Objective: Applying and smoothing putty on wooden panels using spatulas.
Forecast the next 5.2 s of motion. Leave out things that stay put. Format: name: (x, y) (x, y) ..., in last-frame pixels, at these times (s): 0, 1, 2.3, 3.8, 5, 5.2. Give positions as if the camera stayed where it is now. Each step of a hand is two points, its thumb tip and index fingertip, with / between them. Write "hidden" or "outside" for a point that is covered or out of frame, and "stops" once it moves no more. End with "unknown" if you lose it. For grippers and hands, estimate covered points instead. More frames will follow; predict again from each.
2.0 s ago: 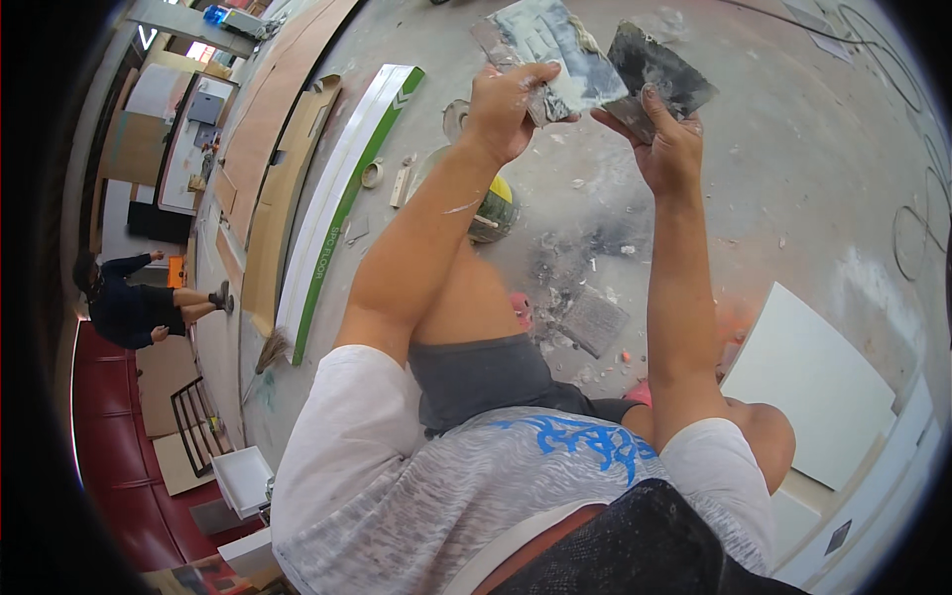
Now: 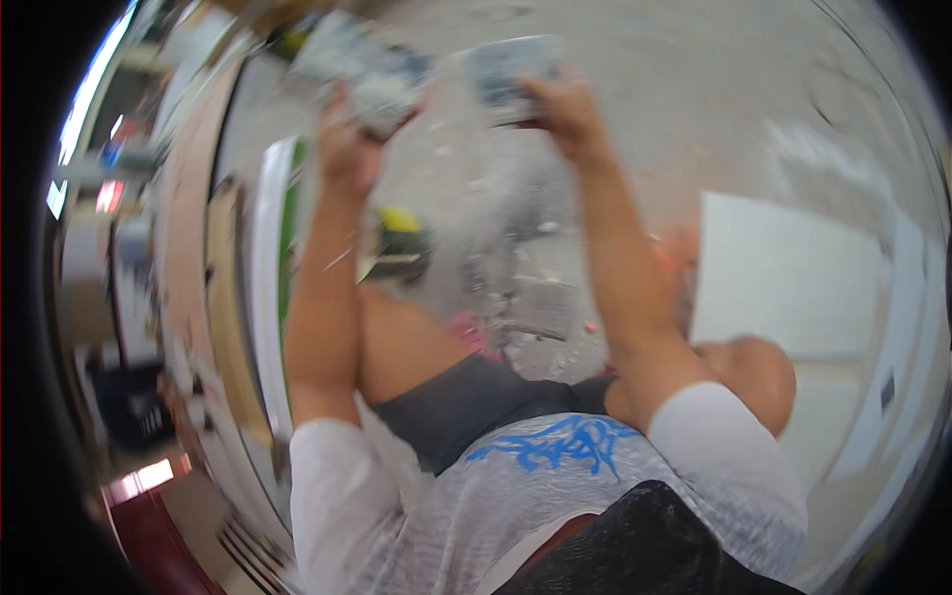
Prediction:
wide metal putty spatula with mottled blade: (361, 71) (413, 129) (398, 118) (383, 179) (385, 166) (380, 168)
dark metal putty spatula: (513, 74) (505, 118) (475, 127) (433, 192) (432, 199) (445, 179)
left hand: (345, 77)/(366, 57) (408, 121)/(419, 119) (371, 128)/(399, 79) (346, 146)/(363, 126) (380, 134)/(395, 91) (361, 118)/(392, 73)
right hand: (524, 88)/(521, 70) (505, 87)/(508, 79) (456, 74)/(477, 72) (416, 152)/(424, 133) (403, 169)/(403, 144) (420, 148)/(427, 129)

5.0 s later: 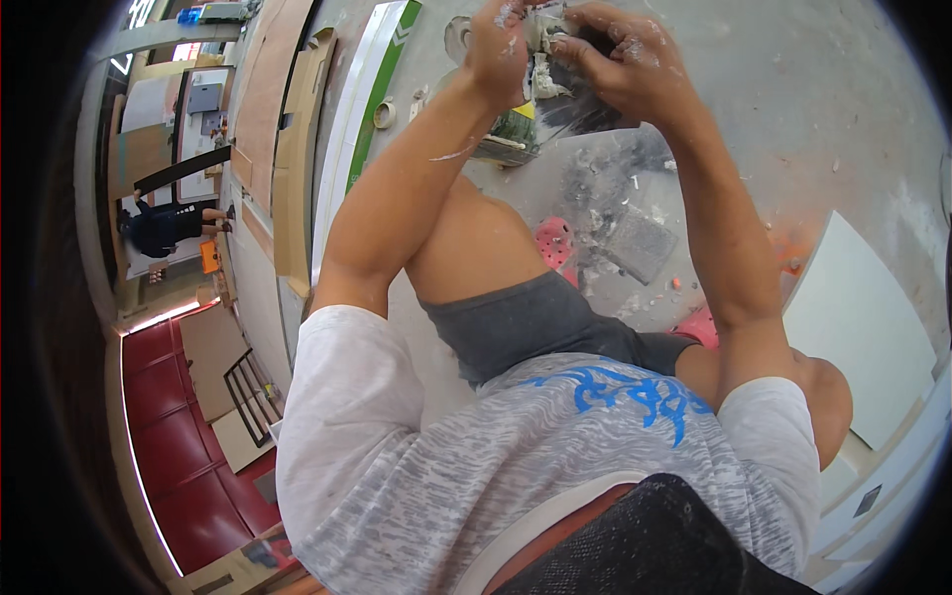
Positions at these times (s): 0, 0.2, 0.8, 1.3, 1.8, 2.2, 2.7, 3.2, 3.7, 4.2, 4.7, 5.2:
wide metal putty spatula with mottled blade: (538, 37) (535, 36) outside outside (546, 30) (532, 55) (534, 59) outside (561, 57) (556, 14) outside (625, 26)
dark metal putty spatula: (583, 89) (603, 74) (577, 90) (642, 59) (604, 66) (578, 92) (573, 107) (546, 69) (625, 72) (593, 98) (581, 36) (597, 29)
left hand: (543, 1)/outside outside outside outside outside outside outside outside outside outside outside outside/(641, 1)
right hand: (561, 46)/(564, 21) (585, 31)/(596, 15) (565, 50)/(570, 28) (631, 10)/(622, 11) (601, 21)/(610, 0) (568, 57)/(571, 31) (568, 60)/(585, 56) (541, 25)/(549, 3) (616, 46)/(605, 17) (590, 42)/(593, 25) outside outside

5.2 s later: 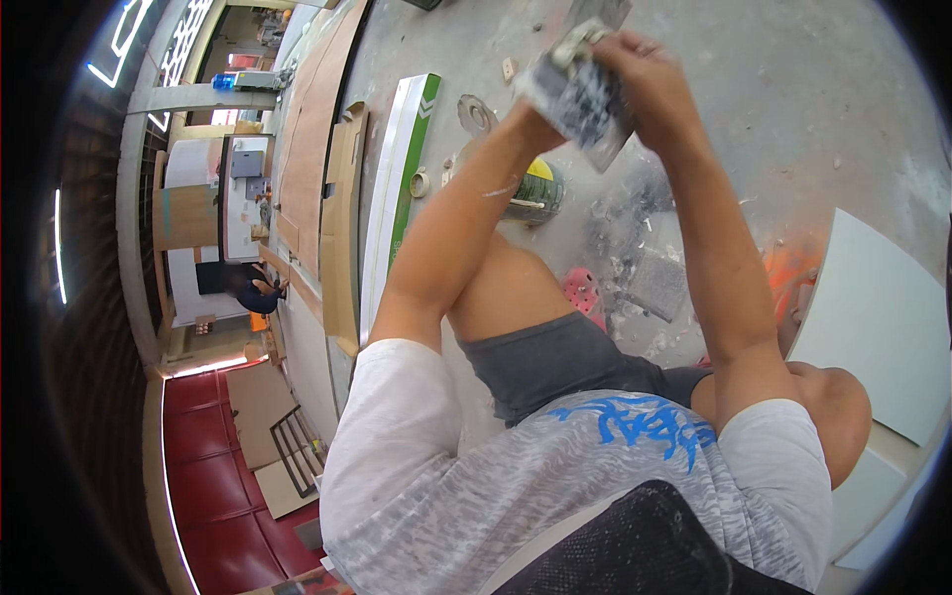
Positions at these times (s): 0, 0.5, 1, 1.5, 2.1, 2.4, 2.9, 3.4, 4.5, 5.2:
wide metal putty spatula with mottled blade: (598, 82) (566, 43) (559, 62) (617, 53) (625, 57) (642, 52) (602, 37) (595, 44) (623, 51) (625, 48)
dark metal putty spatula: (570, 92) (651, 19) (627, 71) (670, 110) (706, 51) (684, 91) (681, 18) (667, 39) (687, 66) (686, 45)
left hand: (574, 51)/(607, 55) (568, 46)/(572, 38) (576, 66)/(571, 55) (602, 34)/(603, 32) (587, 34)/(616, 27) (595, 26)/(631, 15) (593, 34)/(591, 28) (585, 43)/(580, 34) (584, 35)/(602, 31) (582, 27)/(605, 19)
right hand: (597, 45)/(589, 50) outside (614, 61)/(629, 47) (669, 100)/(669, 68) (737, 31)/(728, 29) (668, 48)/(658, 41) (668, 32)/(685, 12) (658, 42)/(664, 27) (703, 42)/(687, 41) (678, 68)/(678, 62)

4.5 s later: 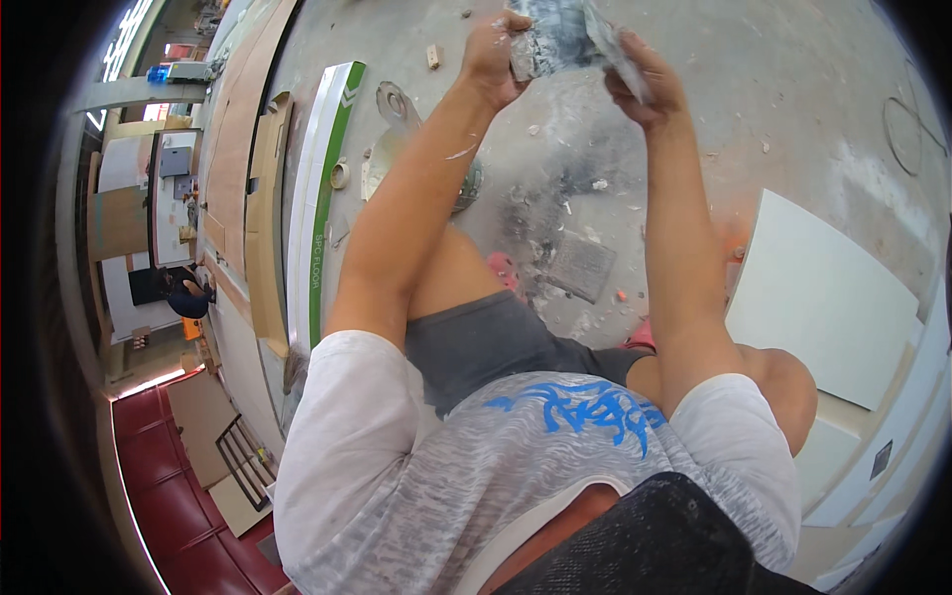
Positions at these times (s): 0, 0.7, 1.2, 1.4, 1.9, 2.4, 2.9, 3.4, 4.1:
wide metal putty spatula with mottled blade: (550, 36) (553, 33) (540, 13) (575, 46) (320, 215) (493, 201) (466, 236) (390, 204) (398, 164)
dark metal putty spatula: (616, 52) (617, 32) (683, 13) (687, 17) (559, 144) (469, 129) (388, 136) (418, 109) (318, 178)
wooden stirring stick: (408, 122) (408, 122) (408, 122) (408, 122) (408, 122) (399, 156) (338, 166) (367, 149) (297, 195)
left hand: (512, 19)/(531, 16) (511, 11)/(535, 5) outside/(528, 9) (534, 11)/(548, 21) (295, 220)/(305, 202) (475, 202)/(481, 191) (452, 227)/(461, 219) (387, 221)/(387, 203) (399, 171)/(391, 156)
right hand: (636, 29)/(619, 28) (607, 53)/(608, 48) (678, 19)/(680, 18) (672, 13)/(687, 14) (510, 68)/(532, 92) (429, 97)/(466, 90) (339, 102)/(355, 87) (370, 79)/(386, 75) (274, 145)/(284, 144)

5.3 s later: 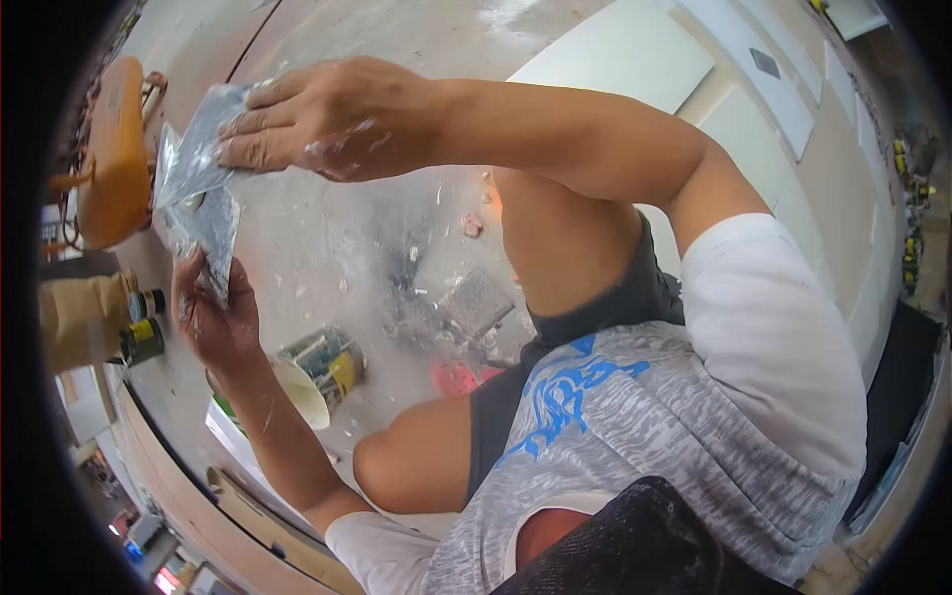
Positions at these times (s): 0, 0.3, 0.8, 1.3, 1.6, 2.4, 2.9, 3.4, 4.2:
wide metal putty spatula with mottled blade: (201, 231) (322, 45) outside (525, 2) outside outside (480, 5) (423, 88) (417, 115)
dark metal putty spatula: (205, 146) outside outside outside outside outside (629, 9) (671, 15) (686, 9)
left hand: (196, 268)/(193, 245) (307, 71)/(315, 58) outside (517, 22)/outside outside outside (460, 26)/(457, 10) (408, 102)/(404, 85) (400, 129)/(399, 114)
right hand: (271, 159)/(224, 167) (483, 14)/outside outside outside outside (631, 1)/outside (667, 14)/(644, 7) outside outside

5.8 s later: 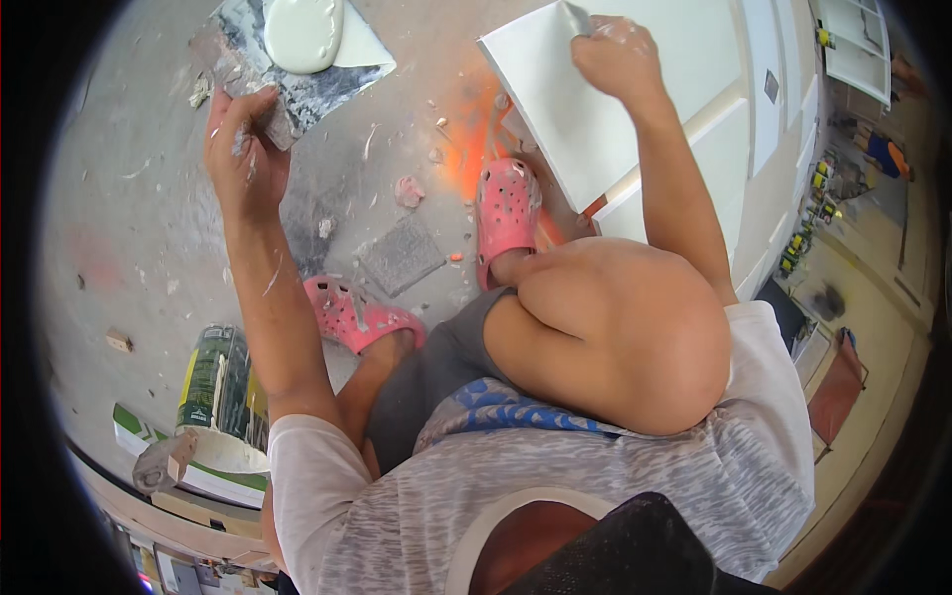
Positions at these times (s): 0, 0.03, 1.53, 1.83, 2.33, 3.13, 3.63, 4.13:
wide metal putty spatula with mottled blade: (290, 62) (293, 60) outside outside outside (366, 14) (361, 53) (492, 35)
dark metal putty spatula: (577, 21) (570, 23) (767, 24) (763, 35) (767, 38) (711, 45) (589, 88) (747, 187)
left hand: (254, 98)/(255, 59) (255, 95)/(256, 55) outside outside (368, 28)/outside (306, 72)/(314, 16) (308, 56)/(311, 50) (432, 34)/(453, 1)
right hand: (592, 40)/(592, 43) (584, 44)/(585, 46) (779, 44)/(772, 23) (776, 43)/(771, 31) (778, 20)/(775, 21) (721, 39)/(720, 34) (605, 113)/(592, 91) (743, 178)/(742, 168)

